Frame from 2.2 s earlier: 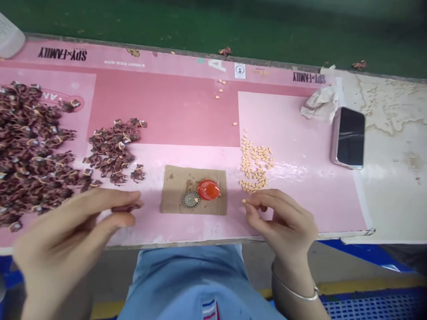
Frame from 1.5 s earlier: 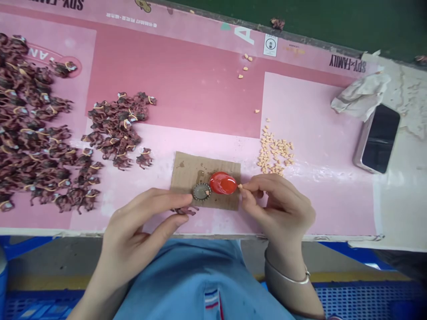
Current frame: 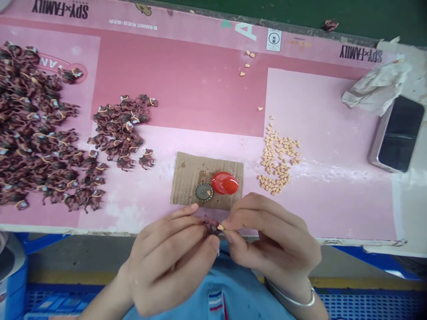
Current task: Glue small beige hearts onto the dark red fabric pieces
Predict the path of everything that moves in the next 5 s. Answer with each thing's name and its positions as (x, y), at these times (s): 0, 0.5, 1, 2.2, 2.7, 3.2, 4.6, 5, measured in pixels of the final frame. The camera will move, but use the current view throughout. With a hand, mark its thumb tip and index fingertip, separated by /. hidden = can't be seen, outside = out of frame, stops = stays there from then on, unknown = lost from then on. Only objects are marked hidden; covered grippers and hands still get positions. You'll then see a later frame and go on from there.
dark red piece: (211, 228) (214, 220) (168, 186) outside (157, 307) (187, 295) (199, 243) (194, 237)
small beige heart: (221, 228) (222, 218) hidden hidden hidden (218, 287) (212, 257) (238, 227)
left hand: (199, 248)/(217, 246) (195, 233)/(214, 233) (160, 190)/(174, 177) unknown
right hand: (228, 216)/(223, 233) (241, 229)/(219, 223) unknown

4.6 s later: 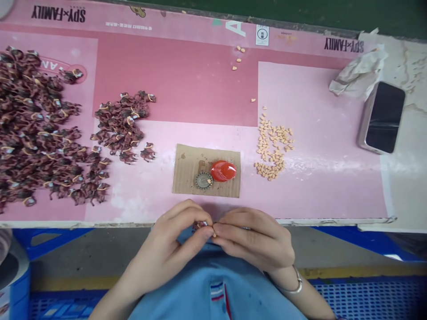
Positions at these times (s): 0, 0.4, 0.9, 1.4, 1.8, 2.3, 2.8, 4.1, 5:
dark red piece: (202, 225) (196, 219) (193, 211) (193, 214) (192, 210) (190, 207) (188, 204) (200, 212) (202, 218)
small beige heart: (214, 234) (237, 206) (237, 173) (238, 170) (251, 170) (235, 169) (233, 169) hidden hidden
left hand: (208, 222)/(210, 237) (203, 218)/(211, 220) (189, 208)/(202, 205) (186, 208)/(198, 207) (184, 206)/(195, 203) (182, 205)/(193, 200) (182, 204)/(191, 199) (195, 210)/(203, 210) (196, 215)/(205, 216)
right hand: (213, 237)/(210, 219) (233, 202)/(232, 206) (241, 174)/(241, 174) (243, 172)/(243, 173) (252, 171)/(249, 172) (240, 167)/(234, 169) (241, 166)/(233, 173) (277, 179)/(274, 178) (272, 173)/(266, 179)

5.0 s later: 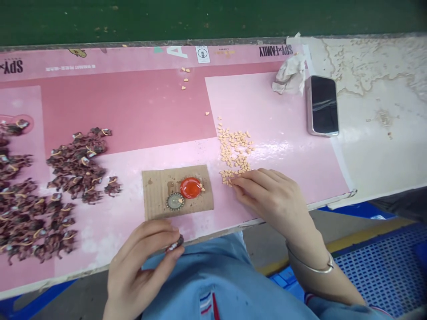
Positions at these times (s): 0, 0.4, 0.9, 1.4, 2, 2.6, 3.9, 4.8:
dark red piece: (175, 244) (182, 241) (177, 237) (172, 234) (167, 229) (174, 232) (114, 31) (125, 45)
small beige heart: hidden (188, 243) (172, 239) (201, 191) (200, 188) (186, 229) hidden hidden
left hand: (171, 242)/(177, 242) (181, 237)/(189, 233) (169, 236)/(178, 244) (165, 230)/(174, 222) (162, 233)/(158, 215) (164, 232)/(166, 221) (129, 42)/(98, 20) unknown
right hand: (237, 180)/(236, 185) (196, 231)/(194, 242) (179, 234)/(174, 238) (206, 191)/(200, 200) (210, 188)/(200, 194) (194, 220)/(185, 232) (245, 182)/(242, 184) (226, 185)/(222, 192)

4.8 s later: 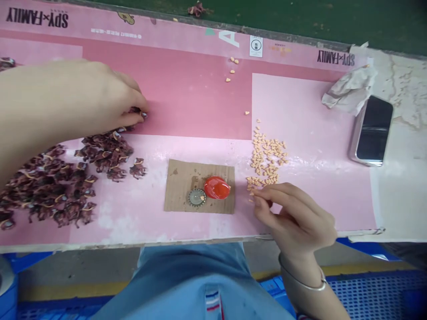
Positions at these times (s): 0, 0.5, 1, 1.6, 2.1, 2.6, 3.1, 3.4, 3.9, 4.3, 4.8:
dark red piece: hidden hidden (173, 231) (147, 227) (145, 234) (166, 239) (202, 242) (204, 239) (212, 235) (226, 247) (232, 247)
small beige heart: (252, 193) (229, 189) (225, 229) (223, 229) (231, 227) (230, 226) (219, 241) (215, 236) (222, 241) (228, 246) (228, 246)
right hand: (257, 192)/(255, 199) (236, 186)/(233, 195) (233, 213)/(223, 229) unknown

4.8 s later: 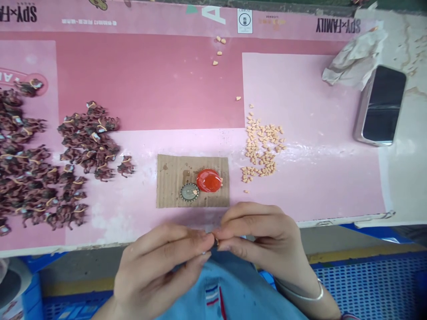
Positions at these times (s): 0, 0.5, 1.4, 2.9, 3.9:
dark red piece: (126, 166) (126, 166) (126, 166) hidden (170, 233)
small beige heart: (218, 242) (205, 210) hidden hidden hidden
small beige heart: hidden hidden hidden (225, 184) (217, 212)
left hand: (196, 246)/(212, 243) (187, 216)/(200, 210) outside (129, 191)/(144, 169) (156, 243)/(172, 196)
right hand: (212, 243)/(208, 243) (311, 228)/(307, 166) (277, 174)/(268, 177) (229, 188)/(254, 216) (221, 210)/(261, 249)

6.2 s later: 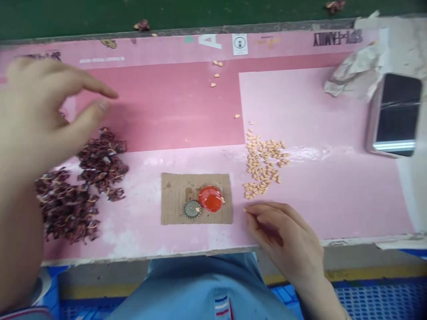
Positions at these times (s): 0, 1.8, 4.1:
dark red piece: (115, 193) (116, 230) (171, 257)
small beige heart: (245, 210) (224, 169) (183, 253)
right hand: (253, 212)/(252, 223) (235, 169)/(230, 180) (222, 260)/(217, 266)

